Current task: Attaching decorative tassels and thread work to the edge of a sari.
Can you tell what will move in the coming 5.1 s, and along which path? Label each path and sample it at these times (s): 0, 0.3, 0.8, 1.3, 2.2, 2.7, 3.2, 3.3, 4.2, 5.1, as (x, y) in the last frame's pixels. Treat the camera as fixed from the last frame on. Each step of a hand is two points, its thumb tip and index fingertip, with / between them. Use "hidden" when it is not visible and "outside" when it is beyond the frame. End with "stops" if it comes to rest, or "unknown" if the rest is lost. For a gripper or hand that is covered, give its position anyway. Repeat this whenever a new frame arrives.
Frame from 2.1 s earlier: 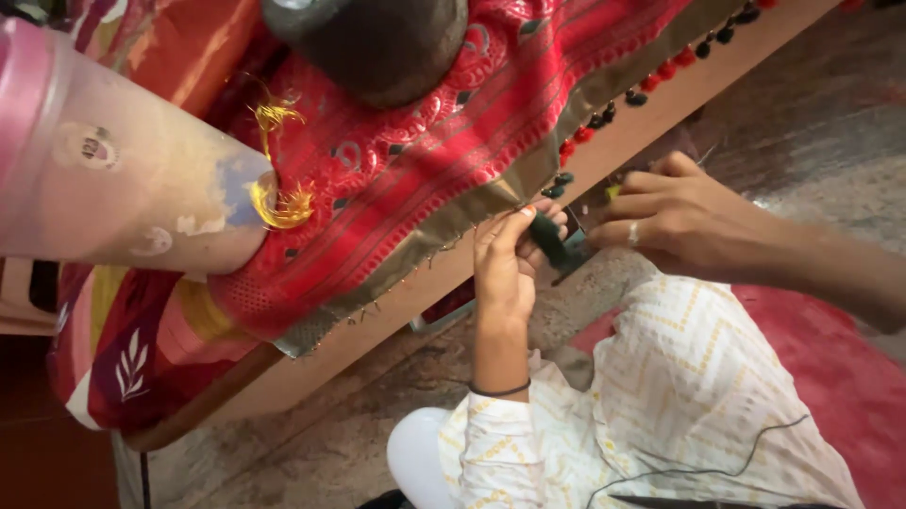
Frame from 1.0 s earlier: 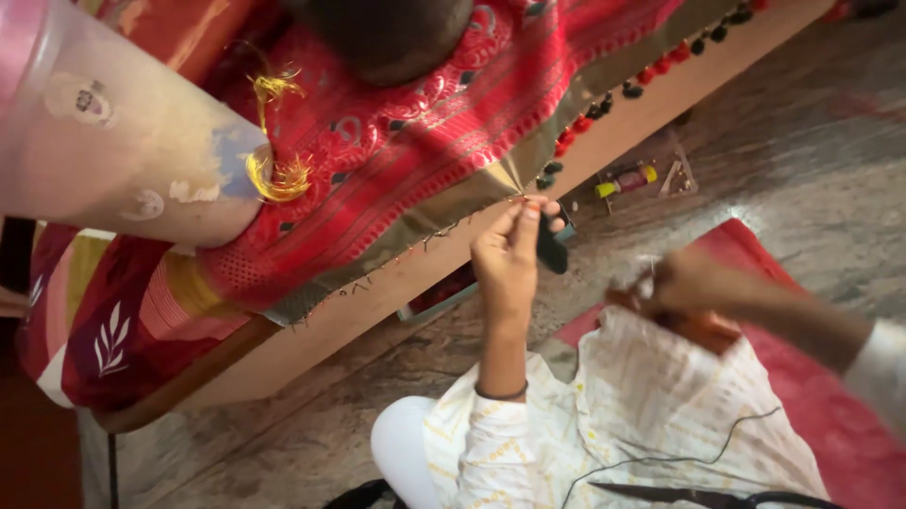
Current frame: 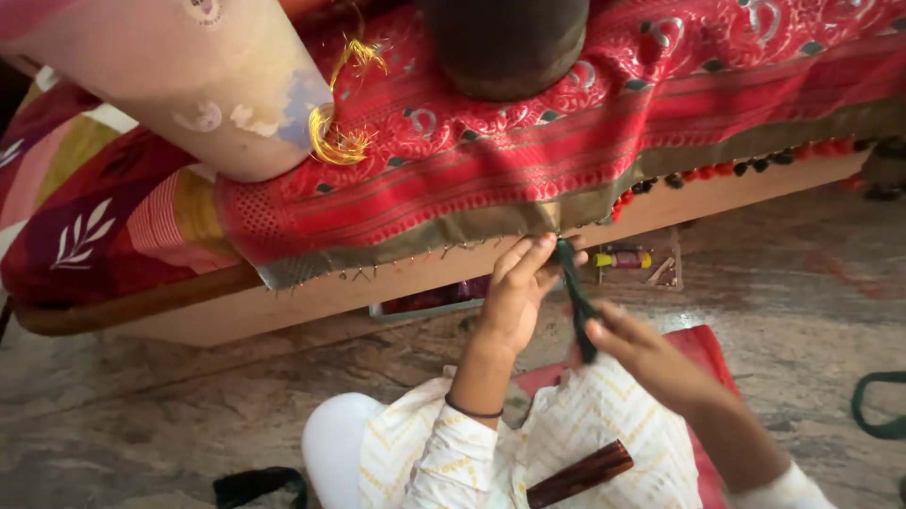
black-handled scissors: hidden hidden hidden hidden (672, 329) (677, 332) (675, 331) (677, 332) outside (573, 508)
dark green thread bundle on a pin: (578, 300) (571, 338) (592, 360) stops
left hand: (544, 244)/(565, 243) (525, 254)/(545, 243) (544, 243)/(551, 238) (540, 249)/(547, 245) (551, 256)/(550, 253) (555, 256)/(552, 256) (555, 257)/(552, 259) (555, 258)/(552, 258) (562, 290)/(564, 288) (435, 448)/(438, 445)
right hand: (589, 326)/(567, 323) (595, 418)/(583, 427) unknown

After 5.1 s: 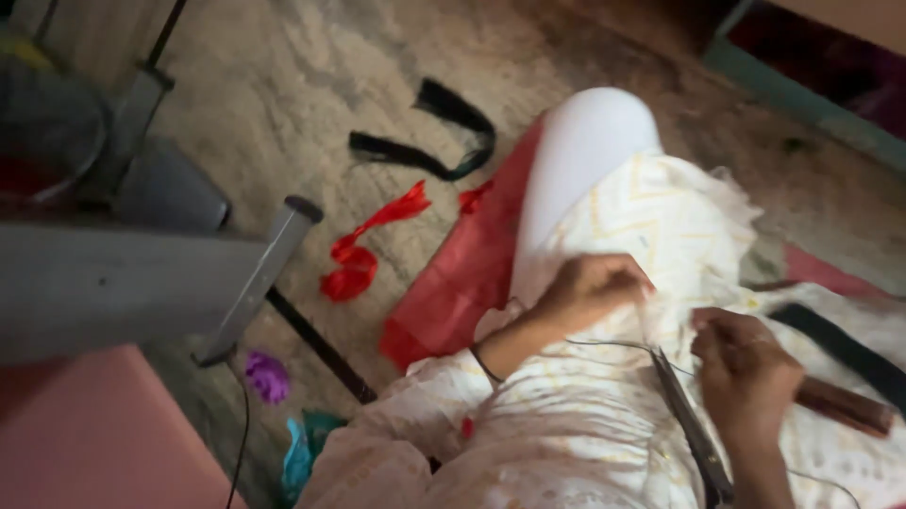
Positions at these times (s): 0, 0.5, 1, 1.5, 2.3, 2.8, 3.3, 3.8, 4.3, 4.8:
needle with thin dark thread: (623, 344) (623, 344) (623, 344) (623, 344) (623, 344) (762, 463) (768, 392) (726, 327) (772, 323) (767, 304)
left hand: (636, 288)/(638, 288) (587, 262)/(600, 266) (712, 301)/(735, 340) (763, 297)/(809, 348) (764, 377)/(781, 381) (774, 396)/(772, 399) (776, 357)/(762, 356) (702, 302)/(694, 309) (762, 214)/(829, 247) (770, 198)/(873, 238)
right hand: (703, 326)/(706, 319) (683, 327)/(686, 318) (755, 462)/(768, 448) (772, 367)/(791, 354) (796, 391)/(820, 389) outside (816, 475)/(806, 458) outside (804, 367)/(816, 347) (771, 339)/(791, 326)

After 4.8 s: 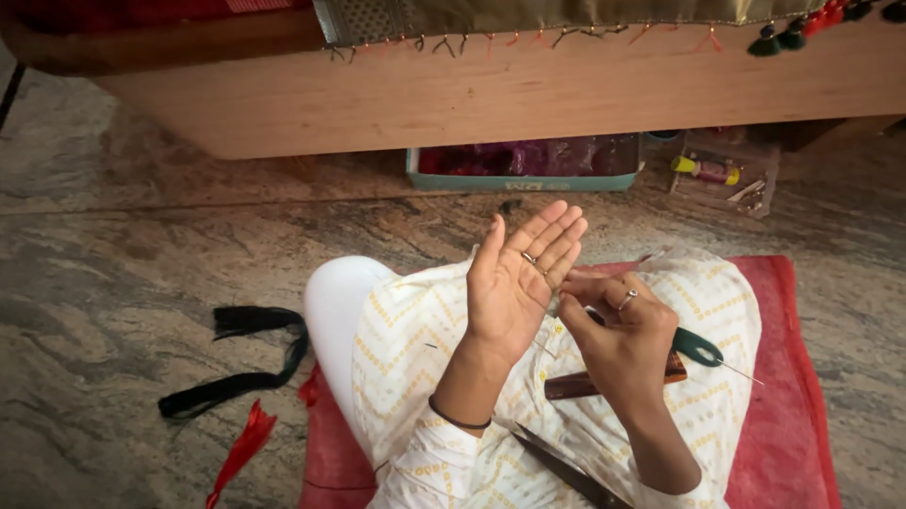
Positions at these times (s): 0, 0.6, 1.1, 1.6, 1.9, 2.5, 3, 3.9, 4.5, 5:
needle with thin dark thread: (549, 279) (545, 279) (632, 241) (676, 162) (678, 147) (675, 136) (688, 109) (807, 278) (858, 282) (775, 315)
left hand: (491, 218)/(559, 206) (497, 223)/(558, 212) (617, 134)/(636, 126) (717, 28)/(722, 40) (701, 38)/(703, 55) (700, 35)/(709, 46) (711, 27)/(714, 33) (712, 97)/(722, 96) (728, 82)/(730, 82) (725, 99)/(721, 102)
right hand: (566, 298)/(568, 282) (564, 297)/(565, 284) (695, 180)/(695, 171) (725, 94)/(732, 83) (723, 74)/(731, 61) (718, 73)/(726, 58) (772, 9)/outside outside unknown

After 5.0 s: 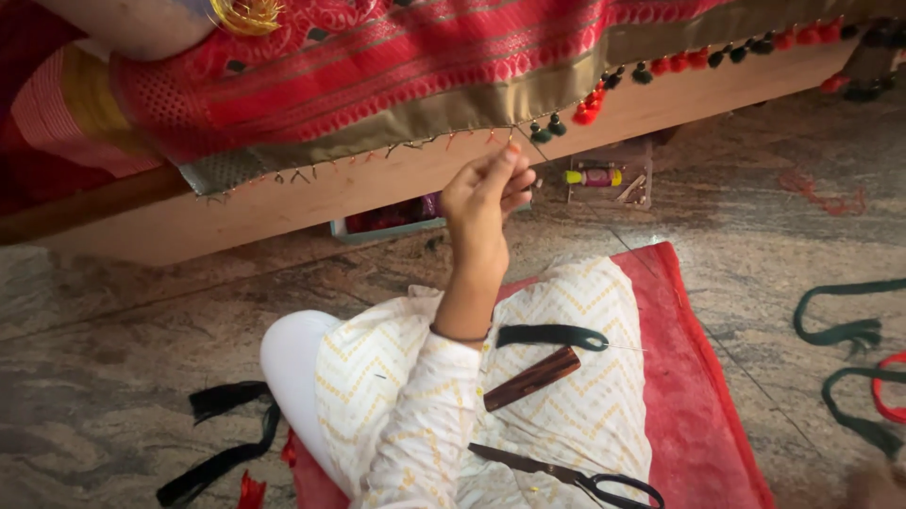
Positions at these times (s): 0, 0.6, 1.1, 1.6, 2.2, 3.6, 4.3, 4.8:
needle with thin dark thread: (658, 280) (541, 202) (534, 201) (541, 190) (564, 274) (536, 219) (547, 241) (530, 168)
left hand: (511, 154)/(515, 153) (535, 270)/(528, 264) (524, 286)/(518, 280) (533, 276)/(535, 267) (511, 273)/(520, 269) (513, 120)/(521, 139) (537, 110)/(534, 99) (504, 117)/(511, 112)
right hand: (849, 414)/(850, 420) (575, 221)/(564, 218) (556, 248)/(541, 243) (559, 295)/(546, 279) (728, 383)/(734, 375) (553, 139)/(555, 128) (564, 95)/(561, 94) (528, 119)/(519, 100)

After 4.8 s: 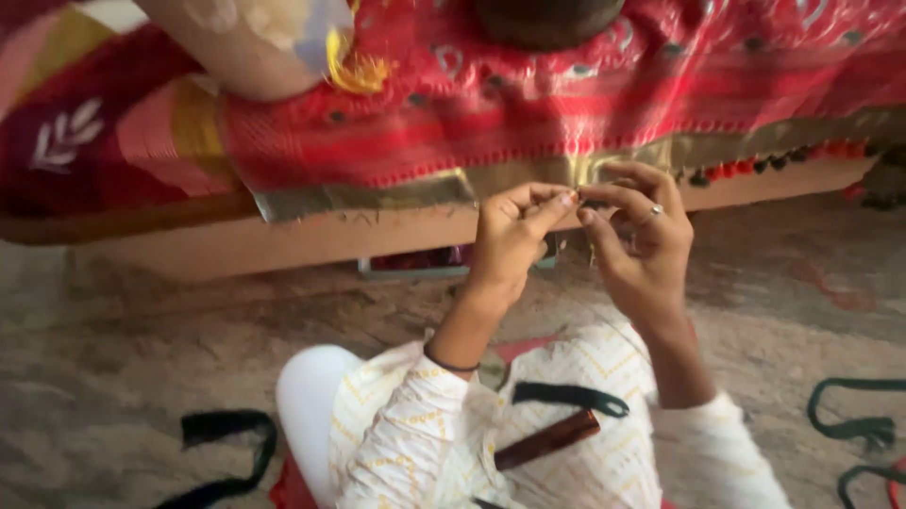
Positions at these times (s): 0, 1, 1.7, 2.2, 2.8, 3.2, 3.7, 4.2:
needle with thin dark thread: (587, 247) (567, 231) (569, 316) (590, 234) (611, 336) (597, 311) (587, 314) (569, 235)
left hand: (567, 195)/(573, 191) (563, 207)/(562, 198) (577, 196)/(566, 210) (548, 204)/(556, 223) (594, 205)/(604, 192) (594, 202)/(593, 195) (577, 207)/(579, 201) (541, 235)/(541, 239)
right hand: (594, 204)/(590, 187) (618, 208)/(605, 208) (597, 237)/(594, 237) (603, 228)/(594, 217) (615, 205)/(620, 206) (618, 200)/(620, 194) (599, 217)/(603, 215) (602, 221)/(609, 220)

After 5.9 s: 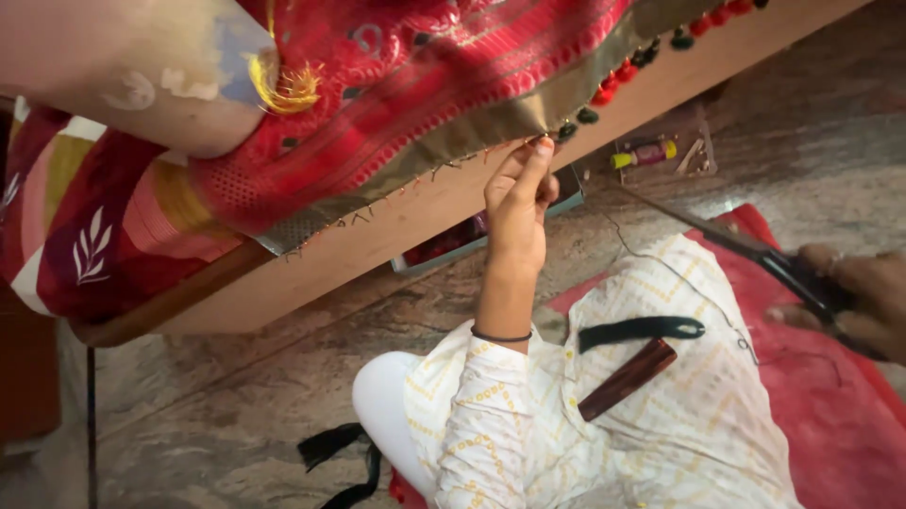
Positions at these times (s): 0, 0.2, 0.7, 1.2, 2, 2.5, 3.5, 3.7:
brown comb: (627, 379) (627, 379) (627, 379) (627, 379) (627, 379) (627, 379) (637, 369) (673, 360)
black-handled scissors: (757, 252) (736, 202) (716, 172) (728, 188) (704, 415) stops
dark green thread bundle on a pin: (640, 328) (640, 328) (640, 328) (640, 328) (670, 297) (653, 301) (669, 267) (719, 210)
needle with thin dark thread: (658, 263) (663, 265) (656, 259) (694, 259) (694, 259) (708, 263) (811, 264) (811, 264)
left hand: (543, 147)/(548, 140) (542, 152)/(548, 150) (541, 159)/(544, 155) (537, 166)/(540, 163) (606, 303)/(600, 300) (660, 299)/(657, 295) (657, 244)/(674, 237) (688, 205)/(706, 195)
right hand: (772, 309)/(803, 279) (766, 284)/(800, 243) (767, 246)/(781, 194) (781, 265)/(805, 218) (740, 321)/(738, 306) (715, 295)/(716, 279) (658, 374)/(650, 366) (714, 382)/(686, 349)

